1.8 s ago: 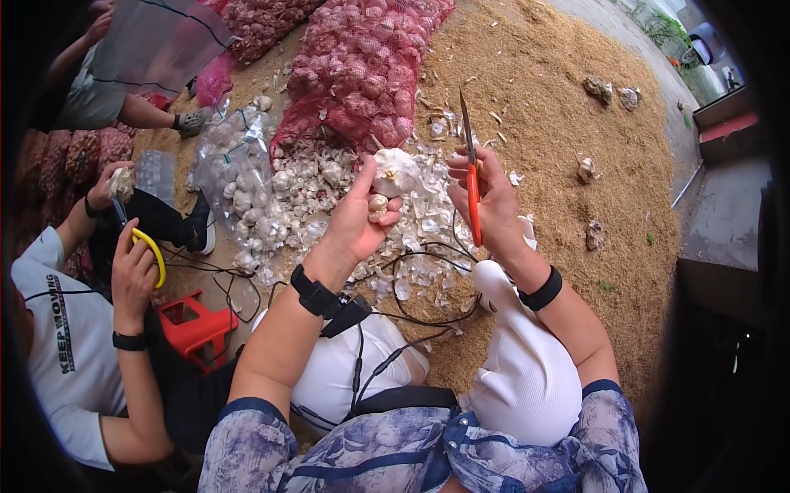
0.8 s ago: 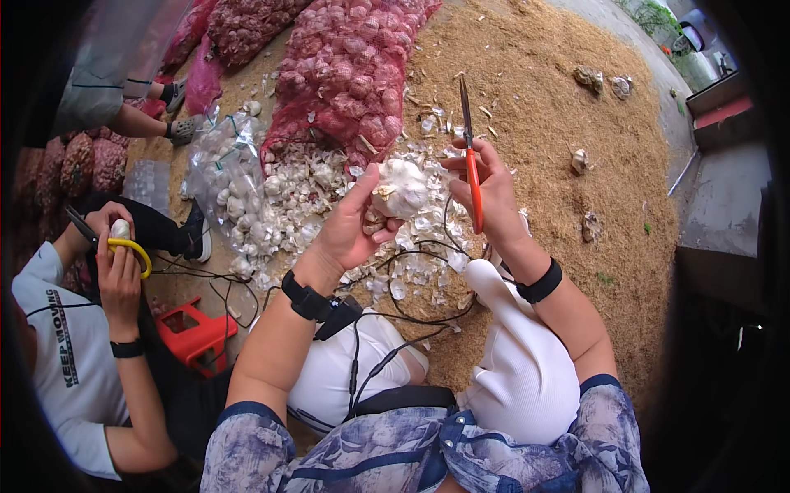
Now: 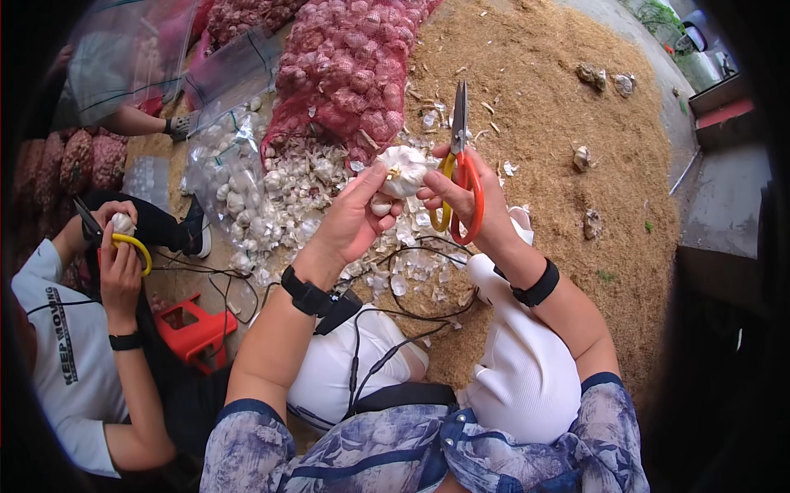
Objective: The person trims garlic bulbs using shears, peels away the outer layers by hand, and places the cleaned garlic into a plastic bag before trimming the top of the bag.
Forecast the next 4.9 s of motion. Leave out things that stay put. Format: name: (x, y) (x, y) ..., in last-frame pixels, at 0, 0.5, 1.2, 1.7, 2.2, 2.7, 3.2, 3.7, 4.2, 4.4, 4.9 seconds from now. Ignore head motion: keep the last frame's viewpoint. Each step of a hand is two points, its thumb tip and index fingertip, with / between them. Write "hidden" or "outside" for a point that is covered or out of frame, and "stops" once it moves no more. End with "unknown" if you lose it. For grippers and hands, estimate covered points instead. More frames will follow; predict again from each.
orange and yellow shears: (459, 170) (462, 169) (457, 166) (454, 174) (429, 189) (434, 197) (453, 182) (473, 182) (489, 182) (479, 184) (492, 190)
white garlic bulb: (402, 171) (404, 171) (402, 172) (369, 168) (363, 166) (369, 169) (335, 159) (236, 178) (244, 227) hidden hidden
left hand: (375, 165)/(401, 167) (388, 172)/(403, 166) (369, 164)/(401, 165) (344, 153)/(379, 149) (330, 148)/(370, 149) (343, 151)/(381, 159) (297, 139)/(354, 147) (218, 167)/(244, 161) (227, 221)/(250, 224) (220, 222)/(227, 222) (291, 244)/(274, 228)
right hand: (429, 175)/(438, 155) (432, 179)/(444, 155) (427, 182)/(436, 151) (436, 189)/(450, 155) (423, 207)/(434, 170) (420, 213)/(430, 180) (435, 177)/(436, 186) (458, 170)/(455, 176) (479, 172)/(475, 174) (468, 173)/(465, 174) (479, 177)/(476, 180)

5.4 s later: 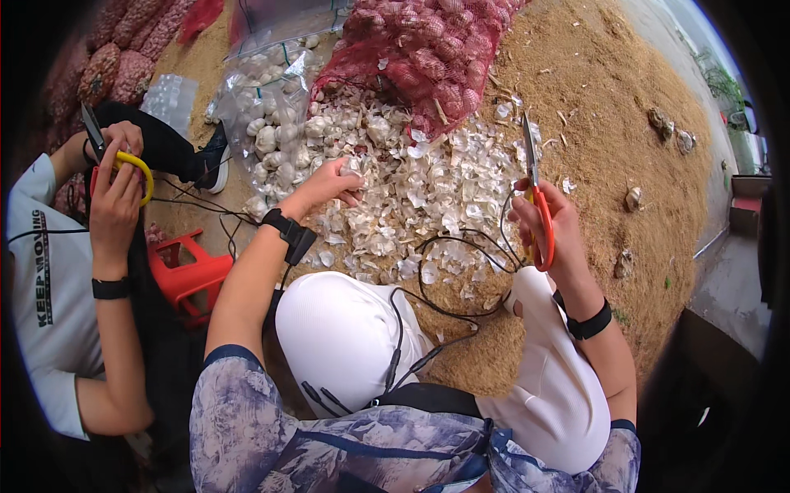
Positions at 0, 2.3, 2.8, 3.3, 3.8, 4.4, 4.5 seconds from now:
orange and yellow shears: (536, 200) (509, 206) (500, 199) (503, 207) (528, 187) (537, 187) (552, 183)
white garlic bulb: hidden (429, 150) (444, 167) (443, 164) (475, 197) (486, 202) (470, 182)
left hand: (363, 183)/(362, 177) (398, 111)/(449, 138) (421, 115)/(464, 155) (418, 117)/(459, 152) (481, 172)/(487, 176) (480, 170)/(499, 180) (466, 159)/(485, 166)
right hand: (515, 200)/(517, 191) (490, 221)/(509, 180) (482, 220)/(501, 184) (484, 217)/(501, 188) (498, 197)/(512, 175) (507, 197)/(522, 170) (521, 187)/(535, 162)

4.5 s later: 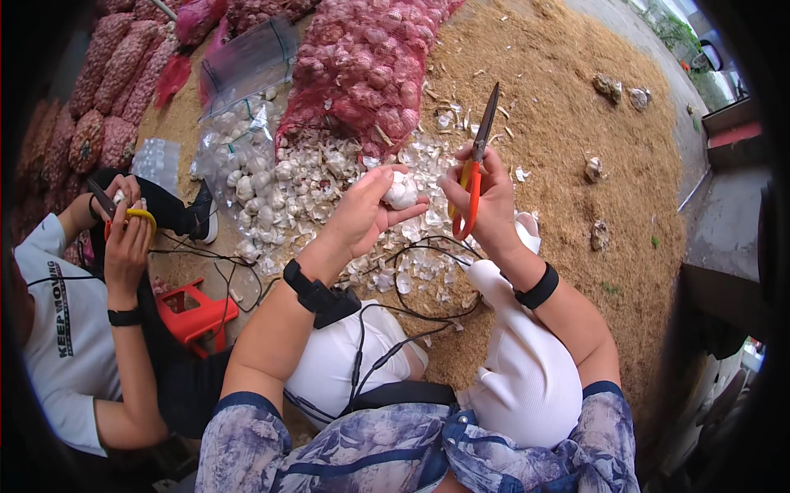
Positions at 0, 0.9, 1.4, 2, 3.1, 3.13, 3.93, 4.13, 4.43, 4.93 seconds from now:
orange and yellow shears: (473, 173) (467, 173) (456, 184) (457, 192) (500, 190) (497, 188) (490, 192) (494, 192) (490, 191) (455, 180)
white garlic bulb: (400, 190) (409, 189) (418, 197) (427, 206) hidden hidden hidden hidden hidden hidden
left hand: (390, 171)/(412, 173) (415, 195)/(420, 173) (431, 218)/(429, 209) (437, 217)/(435, 169) (272, 205)/(270, 202) (276, 209)/(272, 203) (289, 194)/(275, 192) (294, 191)/(281, 191) (292, 195)/(280, 194) (338, 190)/(345, 161)
right hand: (443, 183)/(453, 158) (445, 183)/(454, 160) (431, 189)/(437, 172) (441, 180)/(439, 182) (482, 183)/(487, 178) (481, 183)/(486, 178) (474, 186)/(479, 182) (476, 188)/(482, 183) (472, 186)/(478, 182) (426, 194)/(434, 170)

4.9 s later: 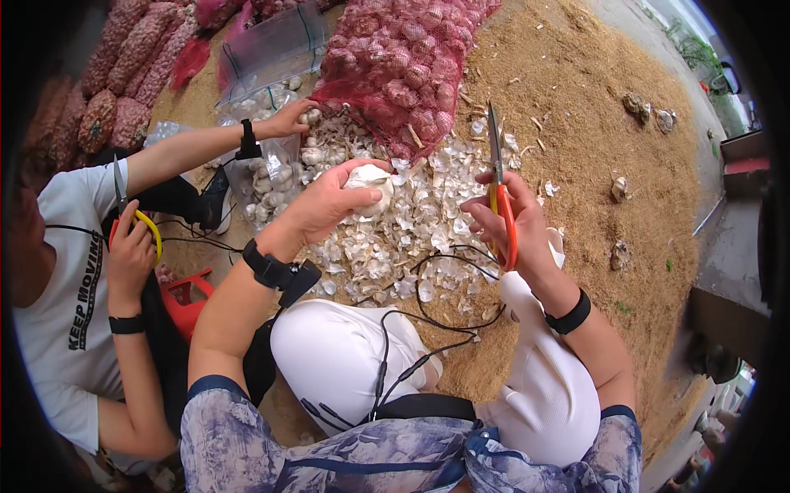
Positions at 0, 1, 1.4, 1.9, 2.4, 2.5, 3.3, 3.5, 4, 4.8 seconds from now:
orange and yellow shears: (500, 197) (483, 211) (506, 197) (484, 215) (482, 219) (482, 219) (503, 207) (497, 213) (515, 201) (513, 204)
white garlic bulb: (369, 190) (456, 209) (419, 190) (422, 198) (427, 200) (428, 200) (460, 215) (458, 224) (468, 197) (465, 191)
left hand: (376, 196)/(382, 164) (444, 231)/(451, 189) (431, 197)/(427, 176) (440, 218)/(430, 180) (442, 218)/(438, 183) (442, 217)/(438, 184) (472, 217)/(464, 189) (462, 202)/(457, 194) (432, 177)/(440, 187) (449, 184)/(453, 190)
right hand: (471, 209)/(478, 184) (466, 231)/(467, 204) (483, 208)/(490, 184) (476, 228)/(480, 197) (468, 235)/(480, 204) (468, 236)/(480, 205) (482, 209)/(480, 195) (471, 231)/(472, 200) (487, 211)/(487, 179) (483, 211)/(491, 188)

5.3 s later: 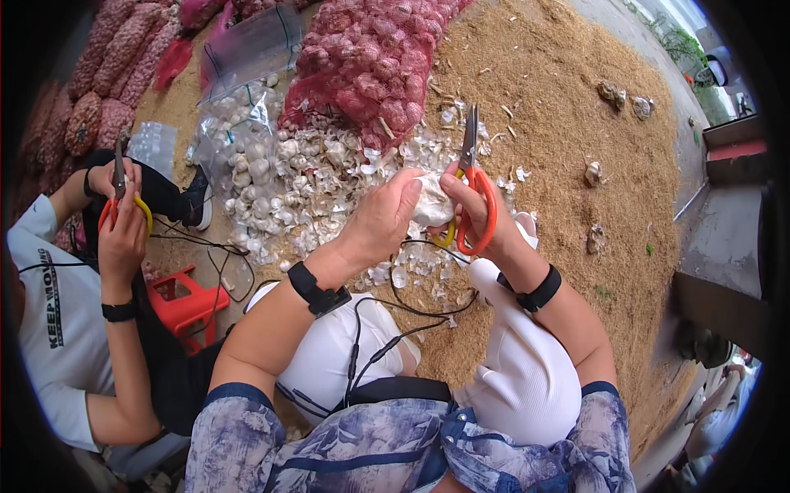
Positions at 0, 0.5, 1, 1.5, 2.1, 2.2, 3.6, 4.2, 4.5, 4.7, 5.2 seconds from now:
white garlic bulb: (432, 200) (432, 194) (429, 180) (426, 207) (432, 186) (433, 186) (431, 185) (441, 175) (438, 178) (438, 180) (442, 187)
left hand: (422, 186)/(424, 185) (400, 174)/(404, 174) (438, 200)/(416, 178) (413, 181)/(414, 178) (427, 187)/(426, 171) (420, 182)/(425, 168) (418, 192)/(413, 162) (417, 190)/(417, 161) (413, 190)/(418, 163) (395, 173)/(401, 157) (415, 189)/(417, 183)
right hand: (449, 178)/(443, 181) (462, 171)/(440, 173) (461, 172)/(460, 168) (441, 184)/(437, 192) (453, 179)/(449, 183) (455, 179)/(447, 185) (448, 186)/(453, 186) (458, 181)/(470, 176) (458, 181)/(463, 180) (460, 176)/(456, 182) (453, 188)/(464, 185)

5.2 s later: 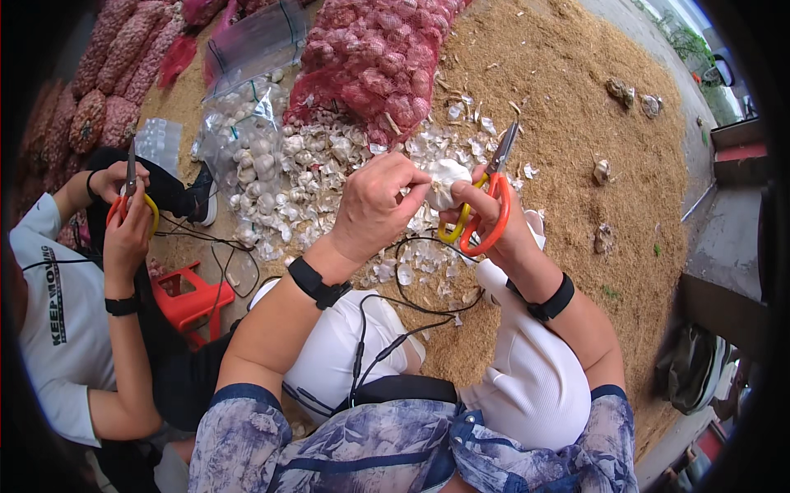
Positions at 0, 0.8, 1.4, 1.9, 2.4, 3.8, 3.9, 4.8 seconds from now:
orange and yellow shears: (485, 192) (481, 189) (480, 190) (495, 182) (485, 184) (493, 179) (487, 180) (524, 188)
white garlic bulb: (448, 184) (436, 194) (437, 189) (431, 198) (430, 184) (253, 220) (243, 224) hidden
left hand: (420, 186)/(423, 180) (427, 178)/(435, 177) (416, 187)/(419, 193) (435, 196)/(441, 176) (436, 192)/(437, 160) (243, 207)/(255, 212) (240, 205)/(252, 208) (357, 171)/(350, 150)
right hand: (459, 185)/(470, 182) (458, 190)/(461, 182) (465, 193)/(459, 175) (462, 181)/(473, 164) (461, 186)/(462, 162) (467, 178)/(475, 162) (471, 177)/(480, 163) (502, 180)/(509, 171)

